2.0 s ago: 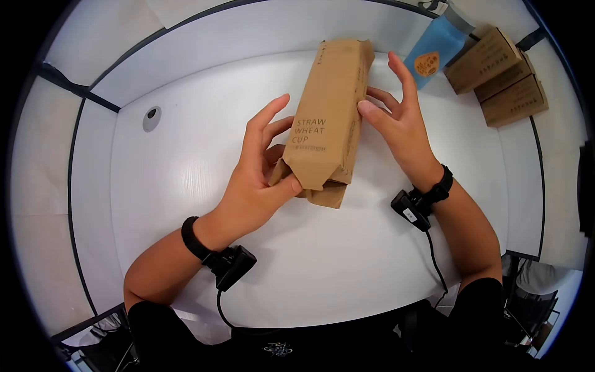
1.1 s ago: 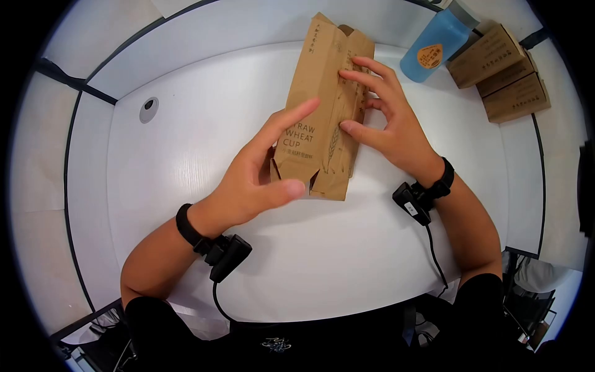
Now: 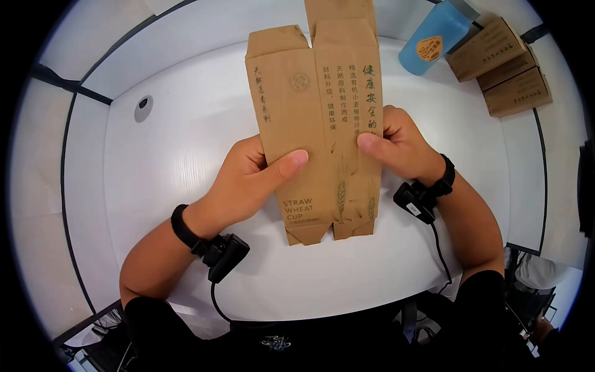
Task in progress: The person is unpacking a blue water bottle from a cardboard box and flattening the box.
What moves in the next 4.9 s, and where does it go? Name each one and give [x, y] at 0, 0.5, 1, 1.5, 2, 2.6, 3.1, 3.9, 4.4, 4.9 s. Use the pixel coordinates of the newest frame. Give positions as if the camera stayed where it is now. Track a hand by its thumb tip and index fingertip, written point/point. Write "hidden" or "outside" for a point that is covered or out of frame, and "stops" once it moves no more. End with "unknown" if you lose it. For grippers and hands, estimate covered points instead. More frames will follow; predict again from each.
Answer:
flattened brown cardboard box: [321, 130] [327, 141] [328, 158] [328, 164] [330, 189] stops
left hand: [301, 159]/[313, 149] [303, 163]/[315, 157] [300, 159]/[317, 159] [300, 162]/[314, 151] [288, 142]/[294, 138] [282, 138]/[284, 143] [285, 142]/[289, 139] [288, 147]/[287, 139] [287, 140]/[293, 136] [286, 141]/[292, 138]
right hand: [352, 143]/[333, 145] [345, 141]/[321, 137] [353, 151]/[324, 135] [344, 156]/[321, 145] [340, 183]/[324, 177] [337, 188]/[323, 178] [337, 194]/[326, 179] stops

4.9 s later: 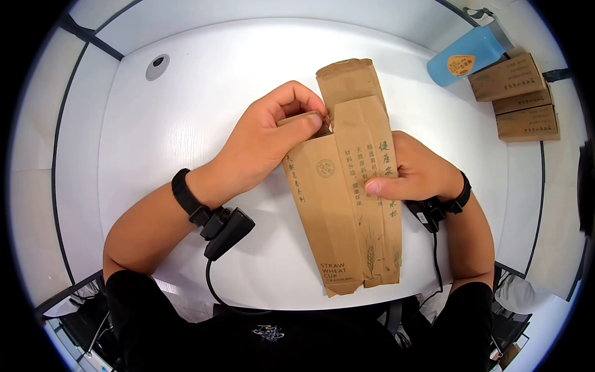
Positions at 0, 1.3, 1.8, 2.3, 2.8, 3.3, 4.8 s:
flattened brown cardboard box: [347, 182] [347, 188] [346, 186] [347, 188] [351, 189] [334, 201] [332, 210]
left hand: [315, 122]/[320, 121] [304, 122]/[312, 126] [305, 124]/[315, 126] [306, 127]/[312, 128] [301, 132]/[303, 132] [294, 137]/[299, 135] [309, 128]/[307, 132]
right hand: [361, 187]/[343, 168] [358, 192]/[346, 176] [360, 188]/[344, 173] [358, 191]/[345, 173] [355, 191]/[349, 178] [350, 196]/[363, 185] [353, 195]/[363, 190]

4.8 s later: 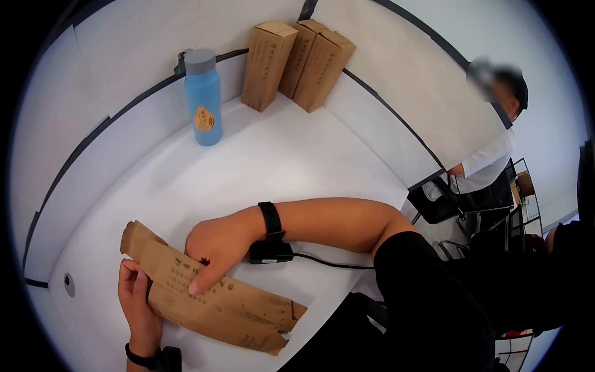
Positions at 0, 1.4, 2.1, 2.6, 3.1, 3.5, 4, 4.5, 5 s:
flattened brown cardboard box: [212, 299] [211, 284] [238, 252] [246, 235] [293, 186] [275, 161] [276, 150] stops
brown straw wheat cup box: [267, 65] [267, 65] [267, 65] [267, 65] [267, 65] [267, 65] [267, 65] [276, 65] [279, 56]
left hand: [154, 263]/[156, 266] [152, 262]/[158, 267] [141, 277]/[149, 256] [142, 281]/[157, 268] [153, 279]/[163, 271] [154, 279]/[165, 271] stops
right hand: [206, 282]/[223, 268] [205, 281]/[214, 269] [230, 219]/[191, 180] [264, 280]/[237, 252] [288, 223]/[270, 191] [271, 199]/[254, 167] [266, 130]/[282, 89] [259, 80]/[289, 68] [264, 77]/[291, 60]

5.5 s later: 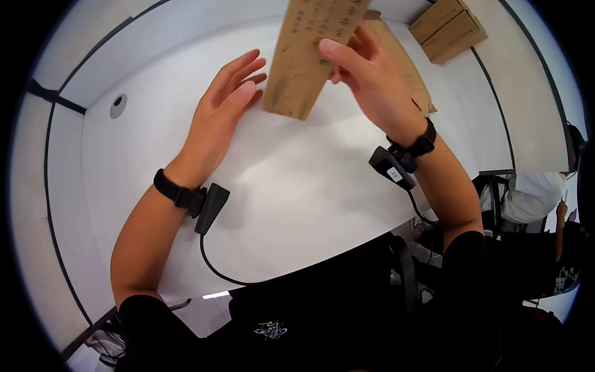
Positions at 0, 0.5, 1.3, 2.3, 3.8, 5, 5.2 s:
brown straw wheat cup box: [311, 46] [266, 80] [269, 103] [291, 120] [291, 139] [298, 141] [295, 134]
left hand: [255, 89]/[262, 65] [246, 83]/[251, 64] [220, 73]/[235, 65] [226, 73]/[247, 62] [218, 78]/[258, 85] [200, 77]/[244, 77] [203, 77]/[241, 76]
right hand: [322, 57]/[320, 37] [279, 62]/[258, 61] [280, 54]/[256, 80] [274, 83]/[253, 80] [277, 106]/[248, 100] [282, 100]/[247, 82] [279, 84]/[261, 57]

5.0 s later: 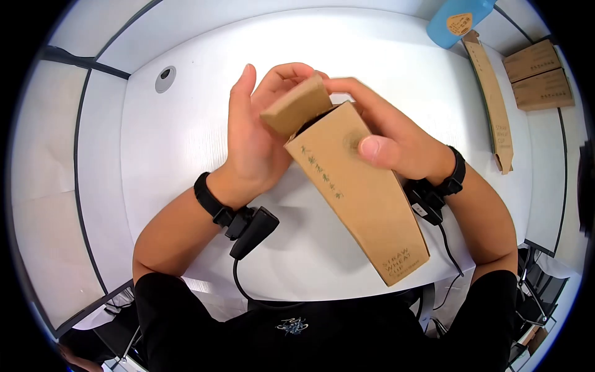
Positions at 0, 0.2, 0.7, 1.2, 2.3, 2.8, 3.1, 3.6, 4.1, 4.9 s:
brown straw wheat cup box: [361, 188] [359, 175] [361, 165] [358, 171] stops
left hand: [252, 75]/[312, 83] [256, 75]/[308, 78] [295, 86]/[304, 76] [302, 90]/[294, 56] [299, 93]/[295, 59] [303, 96]/[298, 59] stops
right hand: [356, 149]/[315, 90] [358, 123]/[338, 60] [355, 108]/[334, 69] [367, 116]/[378, 46] outside [419, 321]/[422, 318] [444, 64]/[387, 85] [449, 93]/[410, 116] [478, 123]/[442, 143] [502, 314]/[526, 220]

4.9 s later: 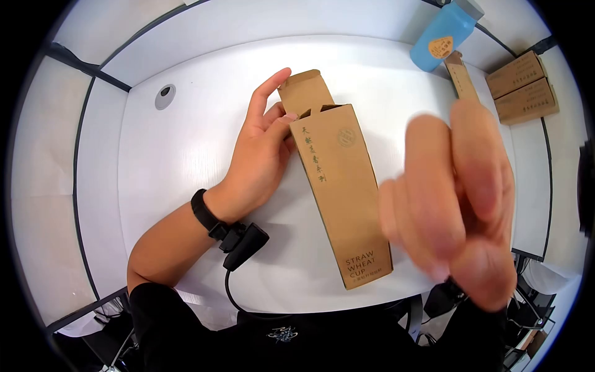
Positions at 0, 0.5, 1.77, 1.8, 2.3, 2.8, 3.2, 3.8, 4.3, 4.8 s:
brown straw wheat cup box: [342, 193] [345, 194] [346, 202] [346, 202] [343, 195] [343, 190] [343, 190] [339, 192] [329, 196] [338, 199]
right hand: [456, 288]/[480, 217] outside outside outside outside/[419, 348] [355, 315]/[373, 310] [341, 327]/[338, 318] [486, 289]/[410, 304] [340, 351]/[313, 339] [404, 311]/[394, 336]

